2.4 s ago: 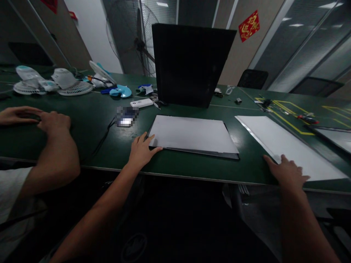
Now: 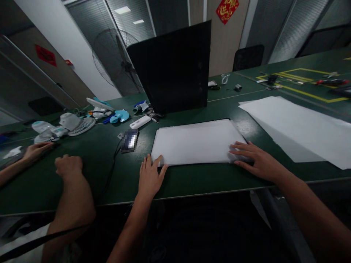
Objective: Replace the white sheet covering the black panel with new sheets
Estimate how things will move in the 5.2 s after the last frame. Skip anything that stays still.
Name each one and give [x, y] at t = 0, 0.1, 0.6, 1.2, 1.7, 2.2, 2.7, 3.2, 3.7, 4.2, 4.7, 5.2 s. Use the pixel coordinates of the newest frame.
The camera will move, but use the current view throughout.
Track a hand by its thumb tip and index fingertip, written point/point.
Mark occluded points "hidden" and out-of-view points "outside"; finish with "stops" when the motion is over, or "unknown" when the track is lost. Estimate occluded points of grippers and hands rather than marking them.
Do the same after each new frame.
matte white sheet: [299, 127] [299, 127] [299, 127] [301, 127] [243, 119] [194, 146] [196, 144] [197, 144] [197, 144] [197, 144] [197, 144] hidden
glossy white sheet: hidden hidden hidden hidden [299, 128] [299, 128] [299, 128] [299, 128] [298, 127] [294, 124] [207, 133] [196, 145]
left hand: [166, 166]/[160, 157] [167, 166]/[160, 157] [167, 167]/[159, 159] [168, 166]/[159, 158] [168, 167]/[159, 159] [165, 168]/[145, 152] [168, 167]/[159, 158] [168, 167]/[160, 160] [168, 167]/[159, 159] [166, 167]/[158, 160] [166, 166]/[145, 152] [167, 167]/[158, 159]
right hand: [237, 162]/[229, 154] [237, 161]/[229, 153] [237, 160]/[231, 151] [295, 144]/[313, 148] [284, 145]/[278, 135] [244, 153]/[239, 145] [241, 156]/[235, 146] [268, 145]/[271, 131] [289, 146]/[293, 138] [297, 145]/[300, 131] [250, 153]/[243, 146] [241, 162]/[240, 145]

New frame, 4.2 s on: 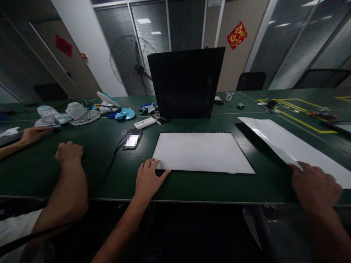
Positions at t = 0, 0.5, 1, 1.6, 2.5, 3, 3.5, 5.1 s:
black flat panel: [200, 153] [200, 153] [200, 153] [200, 153] [201, 149] [206, 157] [254, 168] [191, 149]
glossy white sheet: [291, 146] [211, 142] [201, 152] [199, 151] [201, 148] [206, 156] [256, 166] [290, 140]
left hand: [167, 169]/[160, 162] [168, 168]/[150, 151] [168, 169]/[160, 160] [169, 170]/[161, 162] [180, 177]/[181, 181] [195, 164]/[196, 161] [232, 155]/[230, 158] [198, 169]/[201, 170]
right hand: [292, 167]/[296, 154] [249, 168]/[243, 160] [240, 175]/[240, 159] [239, 172]/[244, 157] [255, 161]/[258, 150] [259, 186]/[256, 184] unknown

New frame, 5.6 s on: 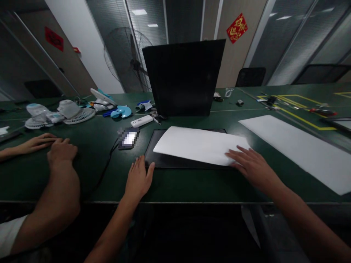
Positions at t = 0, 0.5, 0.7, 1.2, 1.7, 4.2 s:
glossy white sheet: [200, 145] [191, 148] [191, 148] [191, 150] [193, 148] hidden
left hand: [153, 164]/[144, 156] [157, 167]/[149, 160] [162, 171]/[153, 160] [161, 169]/[152, 159] [163, 170]/[151, 159] [163, 170]/[155, 161]
right hand: [234, 165]/[227, 155] [225, 164]/[218, 154] [226, 163]/[223, 150] [244, 156]/[246, 148] [300, 167]/[297, 166] unknown

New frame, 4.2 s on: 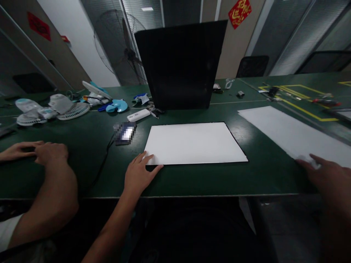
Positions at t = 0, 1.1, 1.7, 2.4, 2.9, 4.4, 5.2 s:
matte white sheet: hidden [296, 140] [296, 140] [296, 140] [295, 137] [189, 142] [191, 143]
left hand: [160, 165]/[153, 156] [160, 165]/[152, 161] [159, 164]/[141, 147] [159, 164]/[153, 155] [159, 165]/[153, 157] [158, 163]/[140, 146] [159, 166]/[155, 156]

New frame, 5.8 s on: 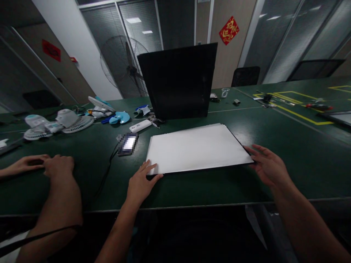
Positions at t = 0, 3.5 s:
matte white sheet: [196, 149] [253, 107]
left hand: [159, 174]/[156, 166] [170, 171]/[178, 169]
right hand: [250, 155]/[251, 147] [258, 151]/[250, 142]

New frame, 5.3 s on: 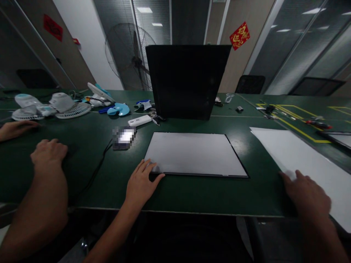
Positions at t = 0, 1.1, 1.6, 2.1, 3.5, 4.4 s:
matte white sheet: hidden [294, 163] [294, 163] [295, 160] [194, 157] [194, 155]
left hand: [161, 174]/[156, 164] [160, 174]/[152, 161] [161, 174]/[156, 167] [161, 174]/[157, 166] [161, 174]/[146, 155] [161, 175]/[153, 164]

